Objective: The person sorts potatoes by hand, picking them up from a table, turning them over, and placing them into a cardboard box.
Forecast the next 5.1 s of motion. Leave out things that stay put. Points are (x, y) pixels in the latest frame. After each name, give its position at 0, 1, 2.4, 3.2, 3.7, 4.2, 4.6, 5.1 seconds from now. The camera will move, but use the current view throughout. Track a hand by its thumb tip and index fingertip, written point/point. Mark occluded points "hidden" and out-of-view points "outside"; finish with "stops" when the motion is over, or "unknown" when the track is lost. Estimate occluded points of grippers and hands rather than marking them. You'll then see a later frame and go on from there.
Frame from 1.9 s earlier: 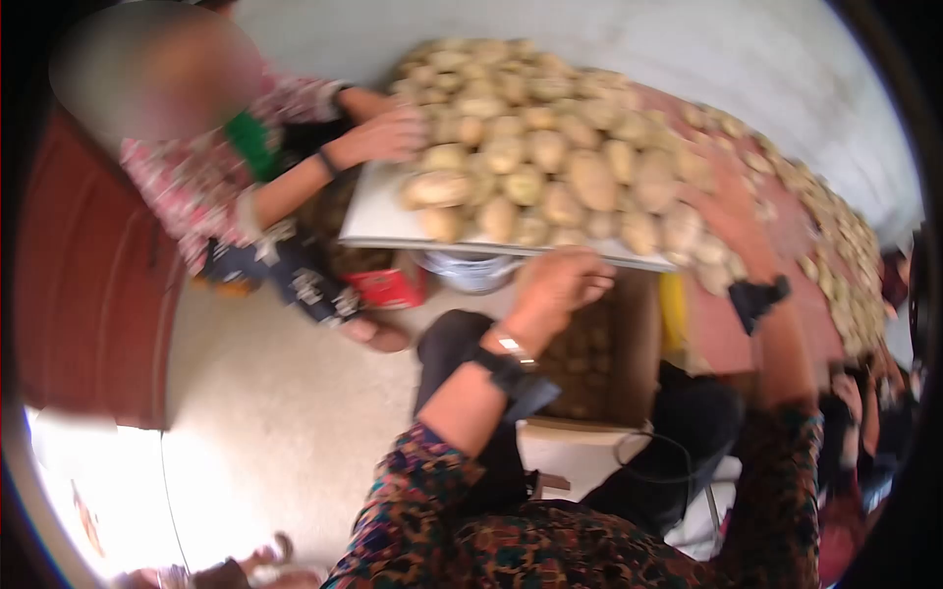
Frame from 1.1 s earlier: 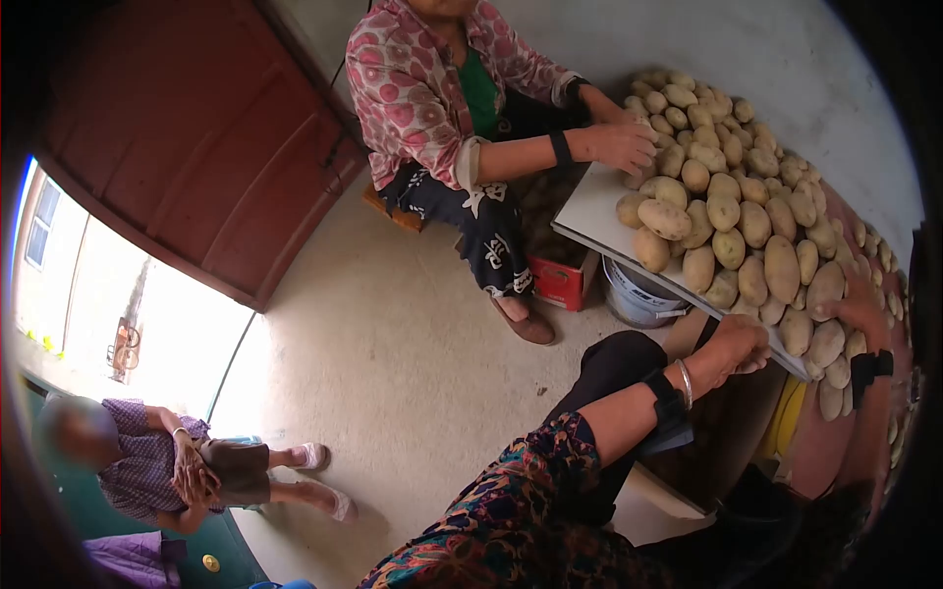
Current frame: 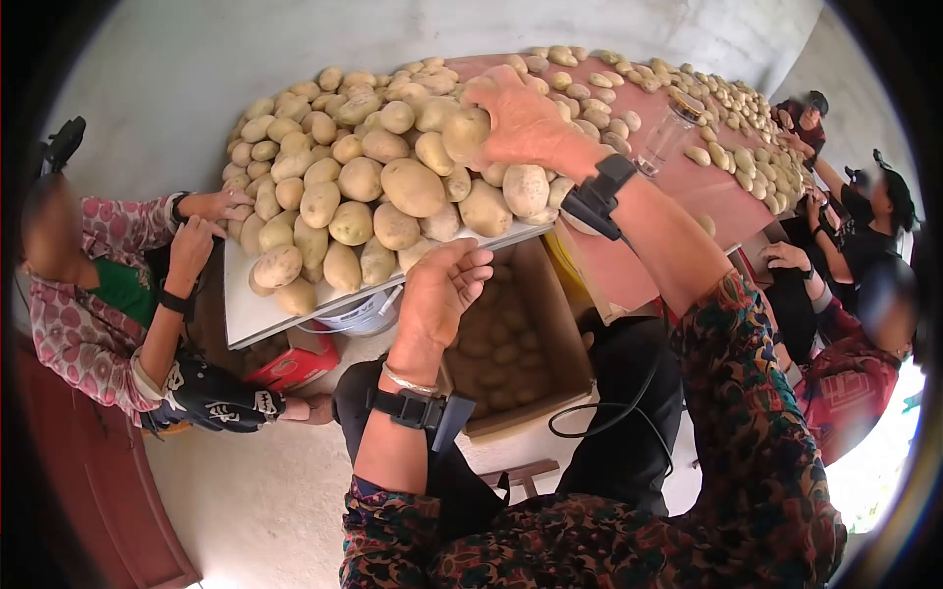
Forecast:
oval tan potato: (466, 135) (511, 297) hidden hidden hidden hidden hidden hidden
tapered yellow potato: hidden (620, 330) (623, 318) (607, 310) (630, 311) (627, 308) (610, 307) (501, 315)
left hand: (455, 240)/(474, 245) (502, 255)/(524, 268) (515, 309)/(499, 295) (500, 284)/(495, 281) (541, 284)/(531, 279) (545, 287)/(532, 281) (520, 271)/(516, 275) (491, 273)/(506, 290)
right hand: (482, 158)/(475, 104) (618, 329)/(604, 309) (633, 289)/(608, 297) (613, 279)/(596, 290) (638, 281)/(623, 292) (639, 278)/(619, 289) (614, 283)/(598, 288) (532, 283)/(533, 270)

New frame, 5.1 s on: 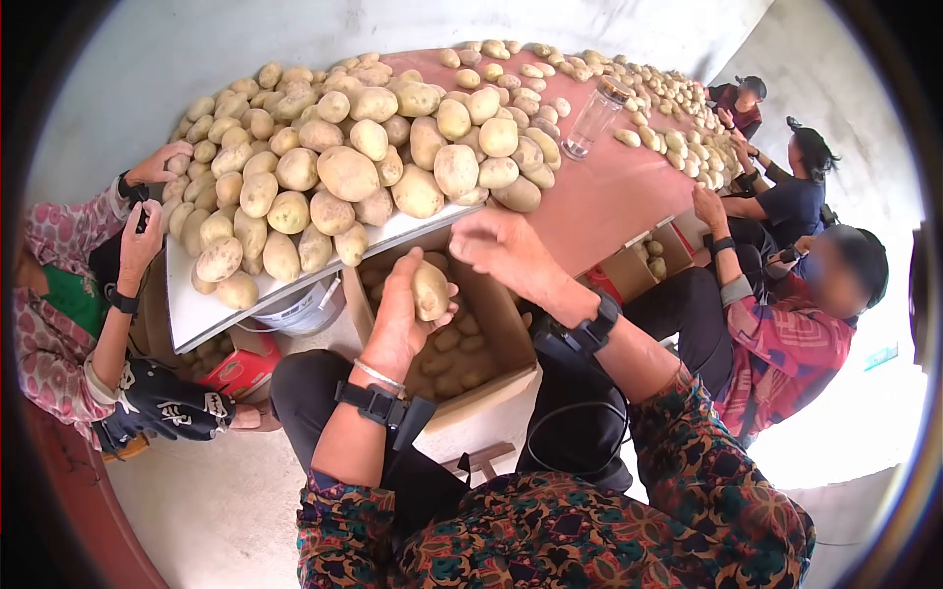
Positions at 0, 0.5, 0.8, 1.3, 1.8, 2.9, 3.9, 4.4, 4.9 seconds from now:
tapered yellow potato: (430, 290) (412, 286) (405, 282) (432, 352) hidden hidden hidden hidden hidden
plump pale potato: (457, 169) (457, 163) (474, 168) (525, 228) (415, 275) (387, 267) hidden hidden hidden
small pale yellow potato: (368, 138) (368, 138) (368, 138) (368, 138) (368, 138) (415, 120) (423, 242) (385, 272) (380, 271)
long yellowish potato: hidden hidden hidden hidden hidden hidden hidden (370, 104) (328, 132)
left hand: (417, 248)/(433, 266) (393, 245)/(412, 262) (388, 243)/(411, 258) (449, 291)/(439, 292) (394, 234)/(427, 246) (354, 237)/(382, 243) (377, 220)/(429, 232) (367, 236)/(382, 254) (359, 237)/(377, 253)
right hand: (456, 249)/(457, 240) (444, 181)/(466, 151) (492, 155)/(473, 152) (546, 201)/(515, 206) (446, 206)/(444, 211) (427, 101)/(415, 110) (416, 244)/(418, 227) (367, 114)/(373, 84) (350, 111)/(343, 98)

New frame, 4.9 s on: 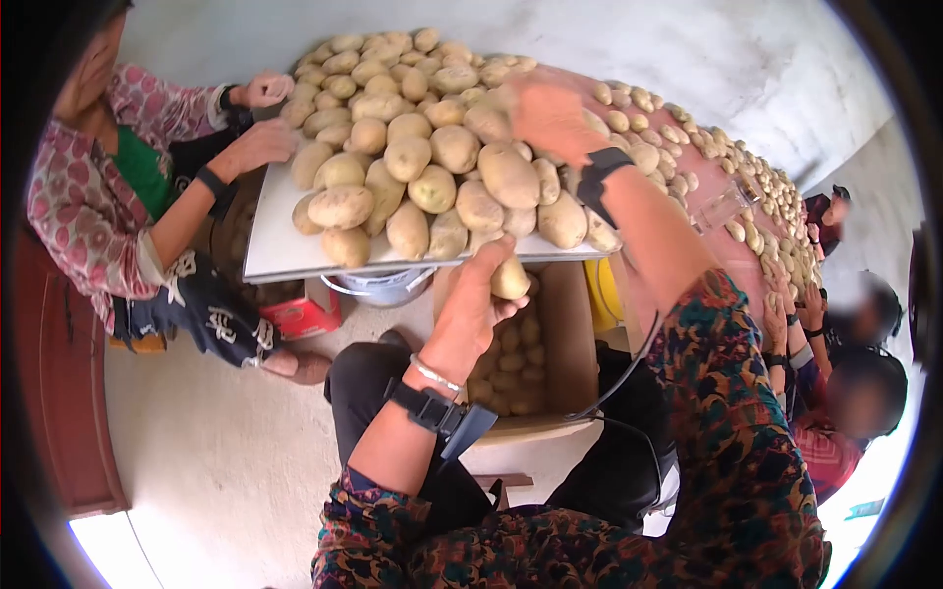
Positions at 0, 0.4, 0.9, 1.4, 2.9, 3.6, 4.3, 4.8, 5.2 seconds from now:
small pale yellow potato: (507, 275) (524, 305) hidden hidden hidden hidden hidden hidden hidden
long yellowish potato: (494, 121) (578, 157) (609, 248) (528, 268) (453, 275) (460, 280) (457, 287) (475, 271) (460, 284)
large oval tan potato: (508, 175) (508, 175) (508, 175) (508, 175) (562, 221) (577, 276) (587, 268) (596, 260) (601, 273)
left hand: (507, 239)/(513, 258) (545, 265)/(539, 276) (552, 294)/(530, 311) (509, 237)/(526, 248) (402, 252)/(442, 244) (436, 257)/(450, 227) (421, 258)/(462, 250) (428, 237)/(473, 255) (446, 246)/(455, 243)
right hand: (524, 111)/(518, 95) (615, 146)/(588, 155) (637, 229)/(603, 251) (545, 278)/(545, 242) (586, 211)/(576, 185) (600, 255)/(573, 249) (606, 245)/(578, 238) (620, 239)/(597, 229) (630, 250)/(587, 243)

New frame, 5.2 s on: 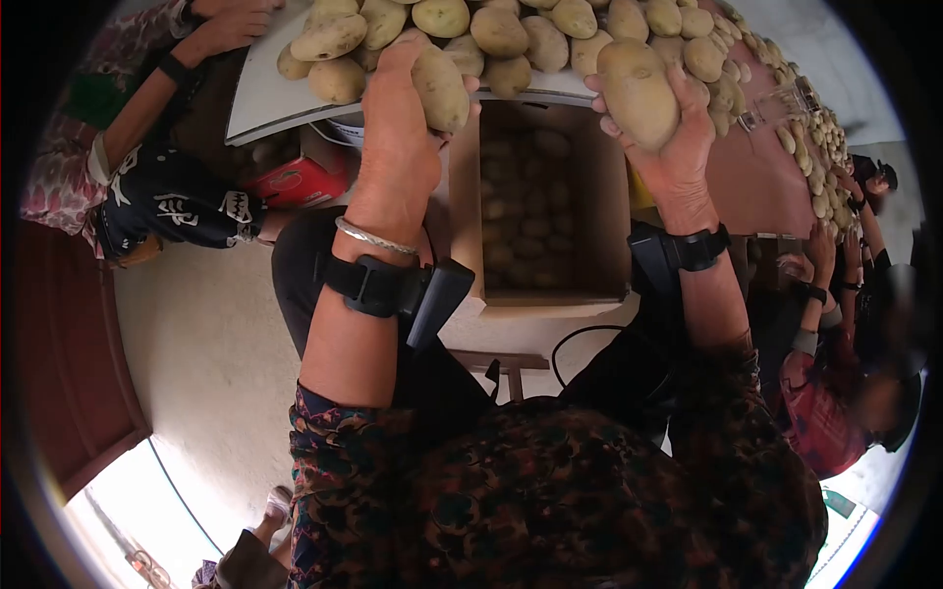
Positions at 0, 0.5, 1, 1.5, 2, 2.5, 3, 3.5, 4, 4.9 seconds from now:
long yellowish potato: (439, 88) (533, 160) (571, 222) (573, 226) hidden hidden hidden hidden hidden hidden
large oval tan potato: (638, 91) (683, 114) (682, 144) (687, 151) (695, 144) (644, 138) (575, 154) (567, 151) (531, 116) (514, 109)
left hand: (413, 36)/(434, 43) (569, 154)/(544, 150) (605, 210)/(562, 199) (588, 213)/(549, 189) (571, 221)/(554, 207) (633, 96)/(623, 111) (595, 111)/(582, 122) (567, 98)/(568, 120) (505, 56)/(534, 87) (492, 49)/(519, 79)
right hand: (677, 68)/(618, 56) (725, 88)/(680, 71) (740, 109)/(686, 84) (742, 113)/(688, 89) (744, 113)/(693, 88) (668, 101)/(638, 91) (651, 116)/(638, 107) (682, 99)/(675, 78) outside outside

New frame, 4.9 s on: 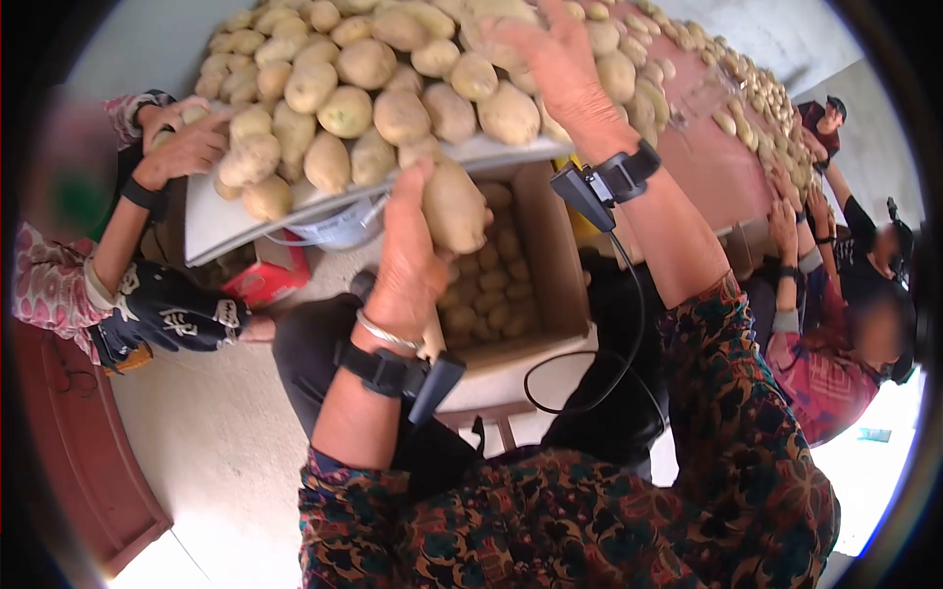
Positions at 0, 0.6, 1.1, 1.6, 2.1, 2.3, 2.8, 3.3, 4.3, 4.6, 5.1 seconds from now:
large oval tan potato: (452, 206) (497, 244) hidden hidden hidden hidden hidden hidden hidden hidden hidden
large pale oblong potato: (498, 29) (603, 163) (625, 170) (591, 170) (505, 215) (501, 247) hidden hidden hidden hidden hidden
yellow-brown potato: (473, 77) (473, 77) (473, 77) (473, 77) (473, 77) (473, 77) (473, 77) (473, 77) (454, 191) (458, 193) (460, 198)
brownish oval potato: (398, 29) (398, 29) (398, 29) (398, 29) (398, 29) (398, 29) (398, 29) (398, 29) (398, 29) (390, 32) (423, 6)
left hand: (422, 157)/(452, 173) (519, 225)/(497, 230) (538, 268)/(530, 273) (513, 174)/(519, 185) (488, 165)/(505, 184) (517, 219)/(500, 242) (471, 187)/(459, 186) (434, 171)/(442, 171) (419, 148)/(446, 160) (429, 149)/(453, 165) (444, 156)/(453, 170)
right hand: (500, 19)/outside (627, 144)/(599, 115) (649, 149)/(627, 121) (614, 155)/(585, 121) (513, 201)/(504, 165) (519, 179)/(520, 156) (527, 167)/(521, 150) (505, 127)/(512, 103) (442, 124)/(448, 123) (414, 49)/(420, 19) (411, 24)/outside

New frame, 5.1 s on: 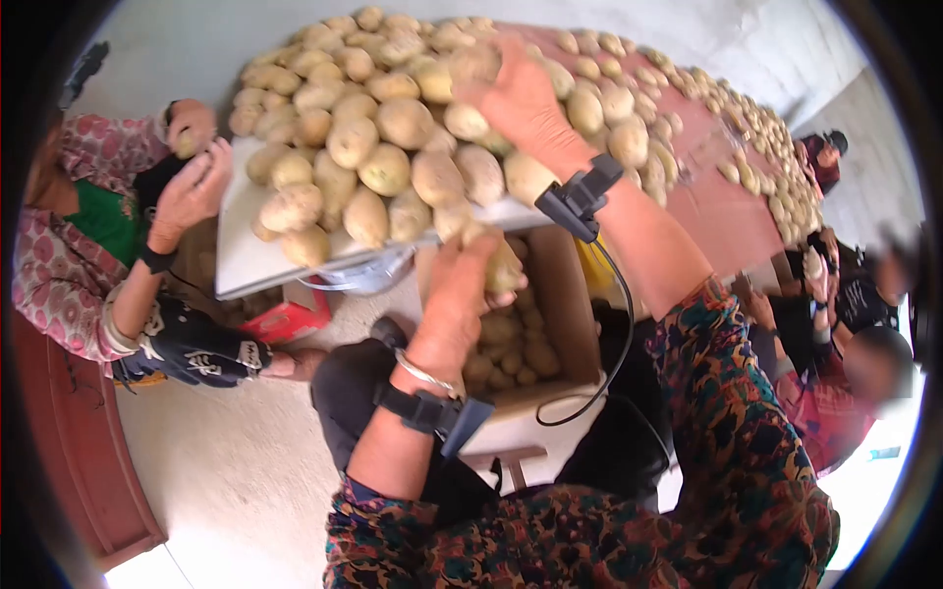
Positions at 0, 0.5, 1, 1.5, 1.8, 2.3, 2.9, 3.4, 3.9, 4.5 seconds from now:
brownish oval potato: (474, 69) (586, 250) (589, 260) (538, 287) hidden hidden hidden hidden hidden hidden
blotchy tan potato: (438, 178) (438, 178) (438, 178) (438, 178) (438, 178) (438, 176) (506, 161) hidden hidden hidden
left hand: (492, 231)/(496, 241) (513, 283)/(496, 269) (502, 270)/(496, 255) (490, 274)/(485, 262) (494, 271)/(487, 258) (491, 273)/(481, 262) (483, 261)/(472, 246) (494, 269)/(486, 250) (485, 267)/(479, 252) (490, 271)/(480, 256)
right hand: (463, 89)/(483, 46) (578, 246)/(581, 226) (586, 249)/(592, 235) (556, 255)/(564, 237) (561, 240)/(560, 227) (449, 208)/(454, 161) (537, 166)/(530, 161) (559, 252)/(563, 241) (576, 226)/(573, 214) (566, 172)/(582, 147)

